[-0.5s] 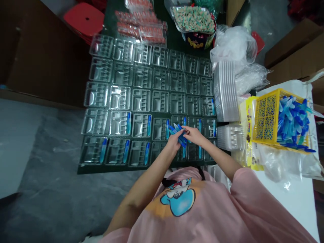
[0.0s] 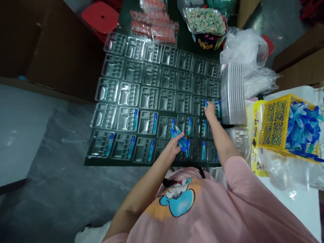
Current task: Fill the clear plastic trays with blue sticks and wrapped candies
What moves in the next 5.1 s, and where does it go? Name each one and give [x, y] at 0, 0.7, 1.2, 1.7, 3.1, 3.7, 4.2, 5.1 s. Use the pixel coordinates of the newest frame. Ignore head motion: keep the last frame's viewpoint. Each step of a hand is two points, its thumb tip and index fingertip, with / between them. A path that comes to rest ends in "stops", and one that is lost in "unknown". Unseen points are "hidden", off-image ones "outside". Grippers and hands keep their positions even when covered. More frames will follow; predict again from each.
first bunch of blue sticks: [180, 138] [174, 135] [170, 138] [164, 132] [135, 122] [125, 129] [120, 124] [117, 120]
blue stick: hidden [181, 118] [189, 102] [189, 106] stops
blue stick: hidden hidden hidden hidden hidden [152, 96] [150, 99] [146, 100]
left hand: [184, 133]/[183, 134] [178, 129]/[177, 127] [173, 133]/[171, 130] [167, 128]/[166, 124] [138, 118]/[139, 117] [125, 121]/[129, 120] [120, 118]/[123, 116] [118, 114]/[120, 110]
right hand: [205, 107]/[206, 102] [183, 124]/[185, 121] [186, 108]/[187, 106] [170, 133]/[169, 130] [138, 125]/[141, 122] [154, 102]/[157, 99] [154, 100]/[154, 93] [116, 121]/[121, 118]

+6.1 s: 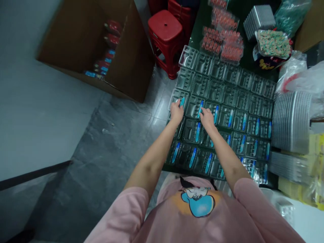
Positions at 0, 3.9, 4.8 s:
second bunch of blue sticks: hidden outside [270, 207]
right hand: [201, 114]/[201, 108] outside [269, 222]/[255, 201]

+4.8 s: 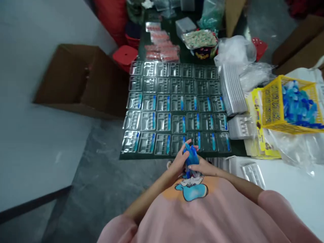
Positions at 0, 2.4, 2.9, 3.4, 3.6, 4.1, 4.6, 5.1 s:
second bunch of blue sticks: [191, 157] [72, 145] [72, 134] [76, 101] [80, 94] [97, 84] [111, 76] [114, 77]
blue stick: hidden hidden [88, 123] [130, 88] [133, 85] [135, 83] [128, 78] hidden
left hand: [189, 151]/[193, 144] [76, 141]/[80, 142] [77, 131]/[79, 130] [80, 98]/[85, 99] [83, 91]/[88, 92] unknown
right hand: [187, 169]/[185, 159] [118, 129]/[121, 127] [91, 131]/[97, 128] [133, 95]/[135, 93] [135, 91]/[138, 89] [136, 90]/[139, 89] [112, 77]/[116, 79] [129, 91]/[133, 90]

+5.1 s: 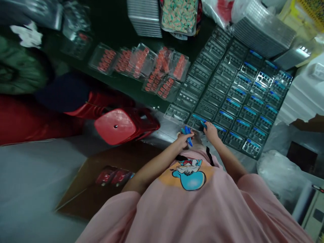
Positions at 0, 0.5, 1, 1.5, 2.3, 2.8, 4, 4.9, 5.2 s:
second bunch of blue sticks: [188, 136] [189, 132] [194, 122] [199, 117] [205, 113] [207, 108] [210, 95] [212, 90] [213, 84]
blue stick: [204, 124] [209, 106] [207, 104] [208, 102] hidden hidden hidden hidden hidden
blue stick: hidden hidden hidden [214, 107] [218, 87] [212, 89] [215, 87] hidden hidden
left hand: [195, 134]/[192, 133] [196, 130]/[194, 129] [198, 119]/[198, 118] [206, 114]/[204, 113] [210, 110]/[209, 108] [211, 104]/[209, 104] [212, 88]/[210, 87] [213, 84]/[213, 83] [213, 77]/[214, 77]
right hand: [206, 128]/[204, 124] [212, 110]/[210, 107] [208, 107]/[206, 107] [214, 114]/[213, 110] [223, 92]/[220, 89] [217, 93]/[215, 91] [215, 83]/[215, 84] [228, 66]/[226, 64] [220, 72]/[218, 72]

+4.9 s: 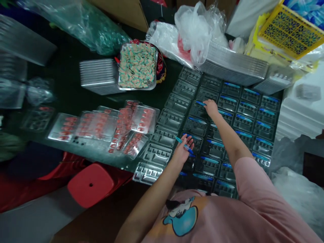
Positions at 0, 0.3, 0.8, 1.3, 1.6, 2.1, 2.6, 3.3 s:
second bunch of blue sticks: [185, 145] [186, 137] hidden hidden hidden hidden hidden hidden
left hand: [186, 138]/[186, 135] [185, 130]/[187, 128] [189, 128]/[189, 124] [189, 130]/[189, 127] [187, 134]/[187, 129] [202, 195]/[203, 184] outside/[256, 236] outside
right hand: [205, 106]/[203, 103] [192, 121]/[191, 120] [210, 96]/[207, 92] [209, 92]/[206, 90] [213, 94]/[209, 93] [266, 162]/[260, 156] [304, 233]/[303, 230] outside

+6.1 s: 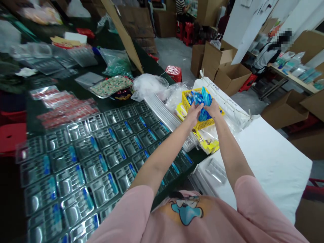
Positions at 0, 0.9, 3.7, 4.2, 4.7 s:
third bunch of blue sticks: [205, 99] [184, 173] [152, 179] [152, 180] [148, 188]
left hand: [204, 103]/[200, 99] [190, 166]/[190, 167] [156, 173]/[157, 173] [156, 175]/[155, 175] [153, 185]/[152, 176]
right hand: [203, 106]/[208, 100] [187, 166]/[187, 158] unknown

